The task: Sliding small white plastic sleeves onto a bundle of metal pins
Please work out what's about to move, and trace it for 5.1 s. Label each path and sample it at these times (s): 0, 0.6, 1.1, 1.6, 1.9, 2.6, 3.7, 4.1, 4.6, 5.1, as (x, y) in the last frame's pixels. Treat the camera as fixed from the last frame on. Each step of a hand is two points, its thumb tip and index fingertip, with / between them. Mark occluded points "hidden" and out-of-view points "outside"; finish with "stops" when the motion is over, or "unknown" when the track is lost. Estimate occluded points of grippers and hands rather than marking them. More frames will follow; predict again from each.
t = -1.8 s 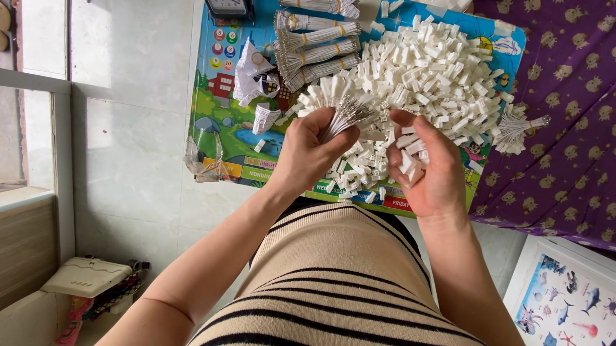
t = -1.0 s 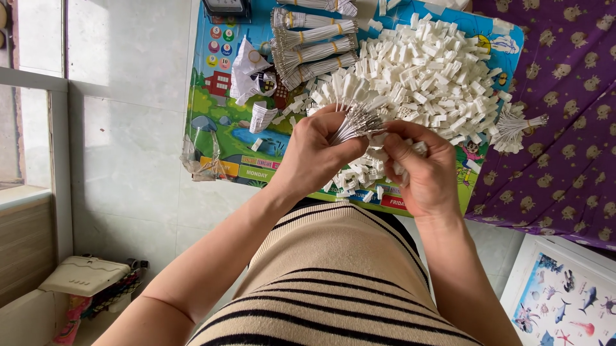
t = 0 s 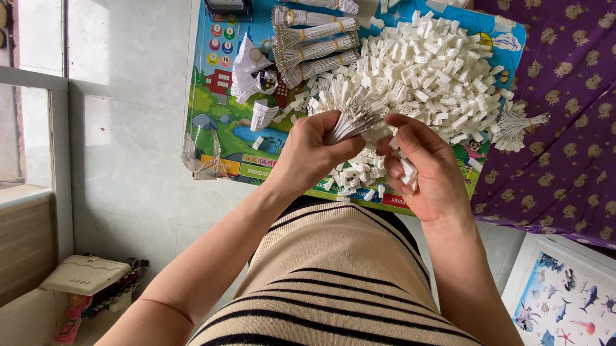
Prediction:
bundle of white wires with metal pins: (352, 119) (359, 128) (365, 132) (365, 132) (368, 136) (354, 122) (363, 130) (366, 128) (368, 129) (360, 122)
handful of small white plastic sleeves: (406, 167) (412, 170) (413, 174) (410, 182) (406, 185) (420, 168) (410, 176) (414, 172) (405, 173) (427, 174)
left hand: (361, 145)/(347, 153) (364, 154)/(356, 154) (372, 155)/(363, 150) (373, 154)/(368, 143) (372, 157)/(369, 145) (369, 144)/(343, 157) (369, 153)/(362, 165) (372, 149)/(369, 164) (372, 153)/(369, 166) (371, 142)/(353, 155)
right hand: (402, 132)/(388, 121) (397, 154)/(392, 137) (388, 161)/(387, 149) (393, 152)/(391, 155) (389, 157)/(385, 153) (420, 152)/(405, 122) (399, 148)/(394, 130) (402, 144)/(401, 134) (388, 148)/(390, 142) (423, 145)/(413, 126)

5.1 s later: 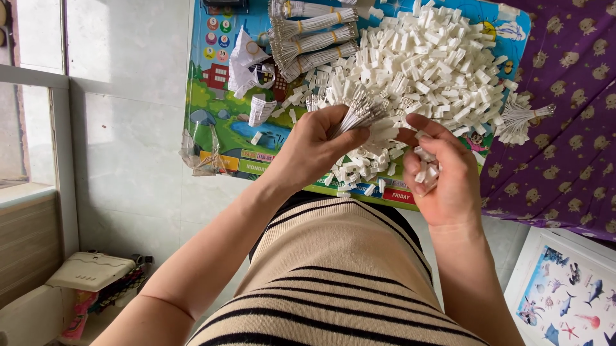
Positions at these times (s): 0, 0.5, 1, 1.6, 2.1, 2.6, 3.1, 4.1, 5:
bundle of white wires with metal pins: (356, 114) (365, 132) (360, 120) (369, 130) (370, 135) (371, 138) (370, 131) (357, 117) (366, 122)
handful of small white plastic sleeves: (425, 167) (413, 174) (419, 174) (417, 176) (419, 178) (416, 182) (407, 182) (444, 157) (429, 163)
left hand: (368, 135)/(350, 148) (378, 157)/(354, 165) (370, 144)/(349, 153) (373, 148)/(361, 145) (374, 153)/(358, 149) (374, 157)/(358, 155) (375, 147)/(363, 161) (370, 134)/(350, 148) (375, 140)/(363, 155)
right hand: (422, 137)/(411, 118) (399, 133)/(396, 130) (415, 137)/(397, 121) (421, 127)/(399, 138) (425, 123)/(403, 135) (416, 129)/(399, 149) (405, 133)/(392, 152) (458, 134)/(445, 119) (404, 142)/(400, 135)

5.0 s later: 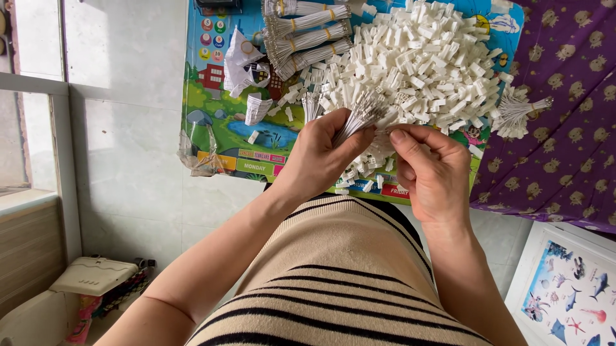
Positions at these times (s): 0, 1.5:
handful of small white plastic sleeves: (424, 156) (412, 164)
left hand: (369, 133)/(358, 149) (365, 139)/(344, 147)
right hand: (398, 135)/(394, 128) (381, 152)/(381, 131)

